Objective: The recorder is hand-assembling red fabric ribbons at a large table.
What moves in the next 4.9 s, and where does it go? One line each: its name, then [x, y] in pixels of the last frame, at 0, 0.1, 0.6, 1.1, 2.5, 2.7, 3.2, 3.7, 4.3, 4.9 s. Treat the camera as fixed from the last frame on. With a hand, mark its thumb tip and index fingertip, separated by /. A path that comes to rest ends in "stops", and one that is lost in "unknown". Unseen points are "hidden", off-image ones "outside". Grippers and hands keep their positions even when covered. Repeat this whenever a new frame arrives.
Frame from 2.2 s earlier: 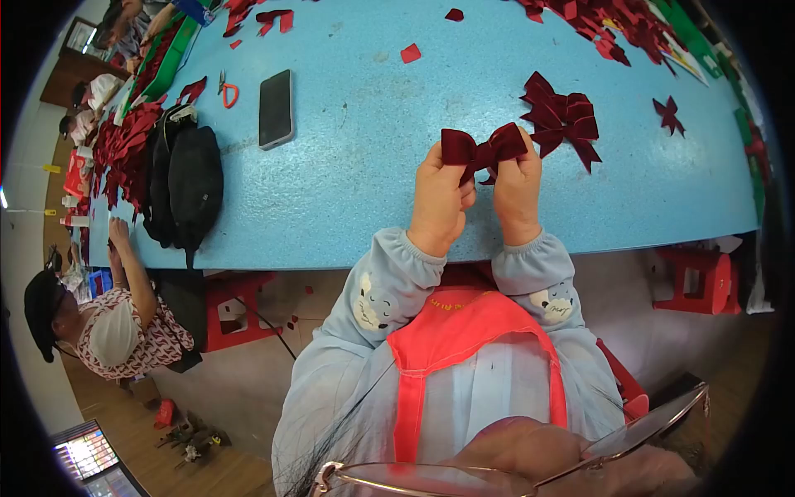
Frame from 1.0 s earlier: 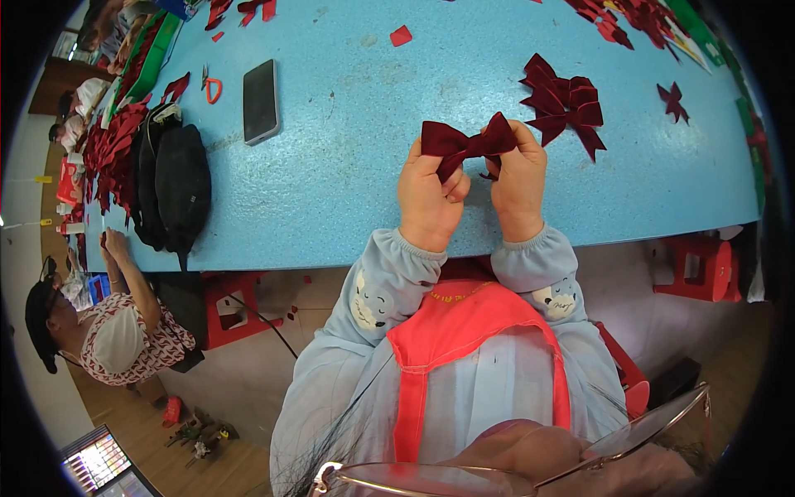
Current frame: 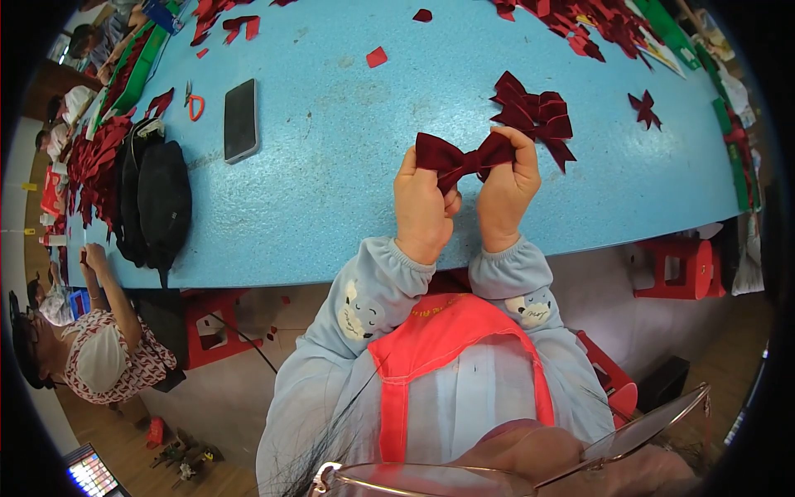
dark red velvet ribbon bow: [471, 162] [475, 162] [476, 159] [481, 158] [510, 119] [510, 109] [502, 108] [516, 95] [508, 94] [496, 108]
left hand: [436, 149]/[444, 152] [441, 149]/[448, 153] [447, 142]/[456, 153] [453, 141]/[459, 149] [463, 120]/[472, 99] [459, 113]/[469, 102] [486, 89]/[493, 95] [494, 107]/[495, 103] [505, 105]/[487, 85] [489, 119]/[479, 111]
right hand: [501, 148]/[496, 128] [503, 147]/[499, 127] [500, 135]/[492, 122] [506, 128]/[496, 135] [539, 100]/[527, 93] [545, 93]/[531, 85] [545, 131]/[531, 89] [531, 92]/[529, 90] [521, 86]/[520, 88] [508, 98]/[498, 96]

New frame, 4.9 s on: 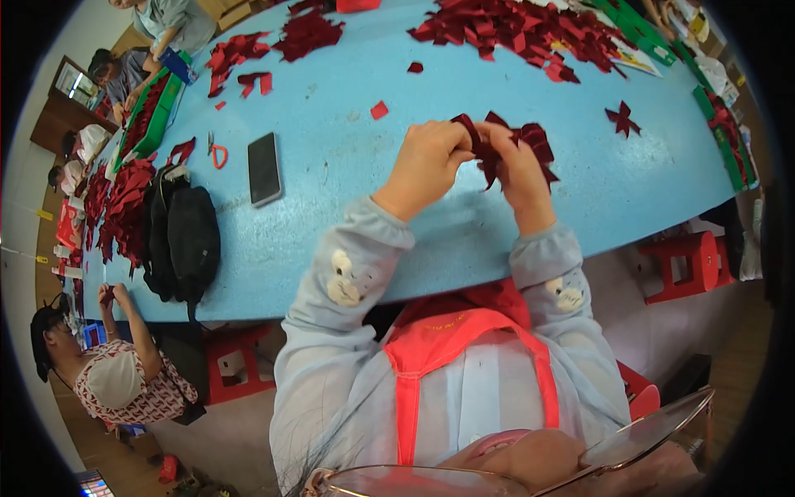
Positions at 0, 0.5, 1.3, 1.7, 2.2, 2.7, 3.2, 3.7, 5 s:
dark red velvet ribbon bow: [479, 144] [461, 160] [446, 171] [438, 174] [443, 173] [439, 172] [459, 170] [464, 166] [440, 187]
left hand: [474, 154]/[465, 149] [438, 166]/[440, 167] [439, 179]/[442, 181] [429, 163]/[435, 164] [432, 164]/[438, 164] [435, 178]/[430, 180] [448, 180]/[446, 184] [454, 203]/[453, 210] [438, 186]/[437, 186]
right hand: [488, 134]/[481, 134] [472, 144]/[471, 148] [444, 154]/[445, 157] [447, 151]/[443, 155] [450, 171]/[442, 169] [450, 162]/[451, 160] [461, 156]/[464, 155] [467, 156]/[473, 155] [452, 181]/[445, 172]

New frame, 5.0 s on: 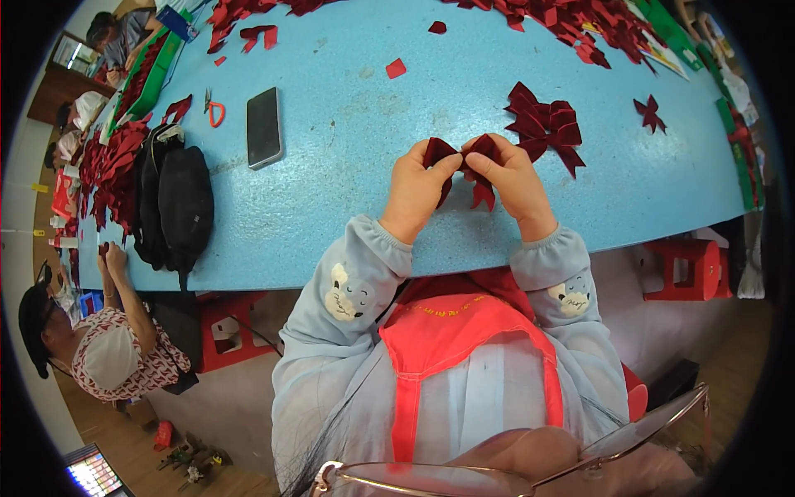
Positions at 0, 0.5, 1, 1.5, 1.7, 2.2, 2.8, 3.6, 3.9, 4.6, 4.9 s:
dark red velvet ribbon bow: [462, 159] [455, 151] [454, 157] [449, 148] [450, 147] [454, 146] [467, 154] [479, 164] [463, 148] [478, 131] [483, 136]
left hand: [460, 158]/[458, 158] [449, 147]/[446, 150] [444, 155]/[449, 136] [440, 140]/[436, 143] [438, 142]/[434, 143] [446, 140]/[441, 143] [461, 148]/[456, 148] [475, 159]/[470, 160] [460, 131]/[455, 135] [473, 133]/[471, 135] [479, 141]/[476, 145]
right hand: [476, 154]/[468, 143] [492, 144]/[475, 149] [471, 157]/[467, 130] [475, 136]/[464, 129] [469, 155]/[459, 146] [482, 148]/[486, 133] [499, 141]/[484, 144] [746, 304]/[750, 281] [749, 317]/[736, 288] [493, 143]/[483, 140] [496, 134]/[489, 131]

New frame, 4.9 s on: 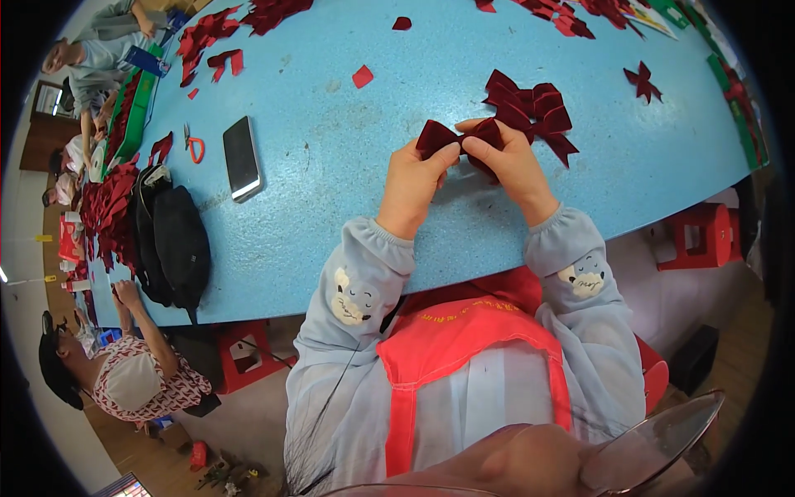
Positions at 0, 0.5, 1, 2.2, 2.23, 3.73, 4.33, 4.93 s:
dark red velvet ribbon bow: [461, 142] [470, 142] [460, 150] [472, 133] [472, 134] [481, 138] [460, 133] [487, 132]
left hand: [456, 148]/[455, 151] [447, 160]/[460, 163] [451, 168]/[445, 167] [463, 143]/[468, 153] [461, 143]/[466, 152] [471, 142]/[472, 146] [455, 130]/[462, 131] [456, 144]/[458, 150]
right hand: [474, 138]/[467, 134] [482, 134]/[473, 129] [473, 134]/[472, 144] [488, 124]/[478, 119] [487, 125]/[479, 121] [489, 125]/[480, 122] [474, 133]/[466, 124] [506, 119]/[501, 124]

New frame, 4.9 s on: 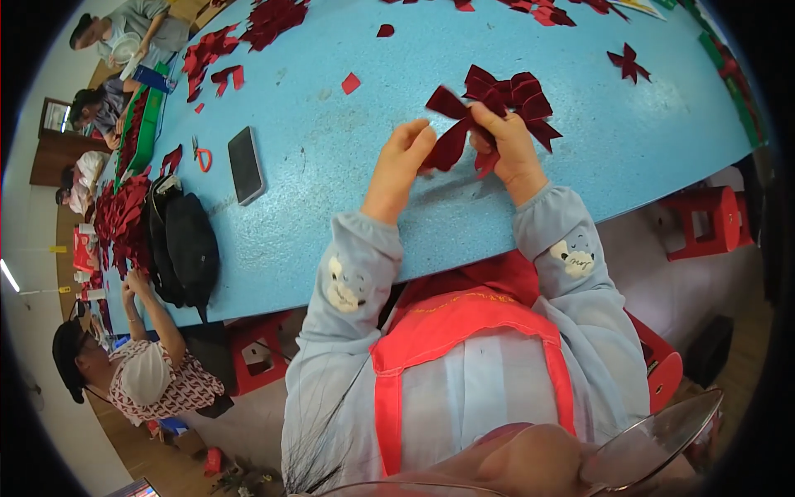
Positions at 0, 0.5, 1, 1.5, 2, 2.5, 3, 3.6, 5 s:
dark red velvet ribbon bow: [467, 121] [447, 121] [431, 119] [435, 120] [453, 122] [463, 133] [469, 144] [471, 135] [458, 119]
left hand: [437, 134]/[441, 141] [445, 127]/[444, 120] [428, 117]/[432, 129] [432, 117]/[436, 129] [445, 123]/[449, 134] [461, 137]/[465, 145] [468, 124]/[469, 125] [470, 128]/[470, 115] [456, 120]/[452, 124]
right hand: [483, 107]/[480, 112] [467, 119]/[456, 126] [465, 121]/[452, 114] [468, 124]/[459, 105] [482, 111]/[472, 92] [473, 119]/[466, 106] [479, 117]/[478, 116] [482, 112]/[478, 117] [476, 102]/[467, 99]

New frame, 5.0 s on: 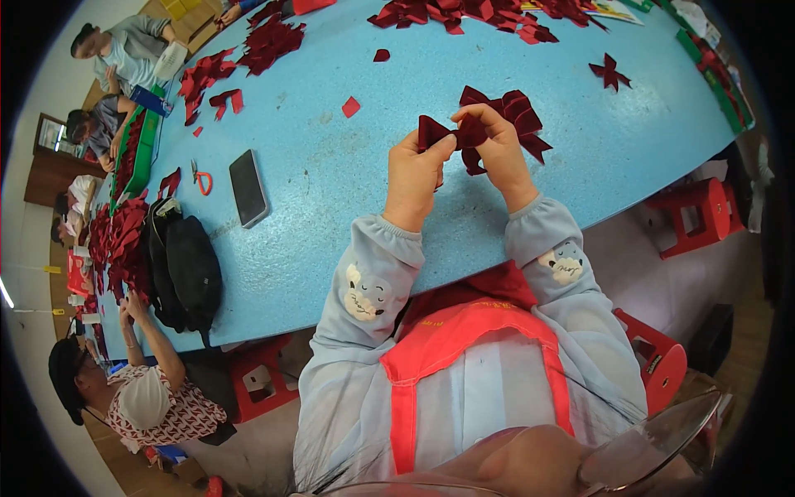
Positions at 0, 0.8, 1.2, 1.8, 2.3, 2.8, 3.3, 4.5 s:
dark red velvet ribbon bow: [455, 138] [478, 138] [556, 171] [534, 120] [512, 93] [543, 107] [539, 112] [529, 125]
left hand: [453, 138]/[450, 143] [453, 122]/[462, 128] [542, 162]/[547, 159] [536, 121]/[539, 119] [501, 81]/[506, 84] [519, 120]/[522, 126] [519, 120]/[514, 120] [525, 117]/[525, 123]
right hand: [471, 121]/[462, 118] [504, 120]/[491, 121] [583, 159]/[561, 155] [609, 160]/[598, 150] [593, 138]/[590, 132] [553, 97]/[546, 99] [547, 98]/[542, 101] [544, 114]/[543, 107]

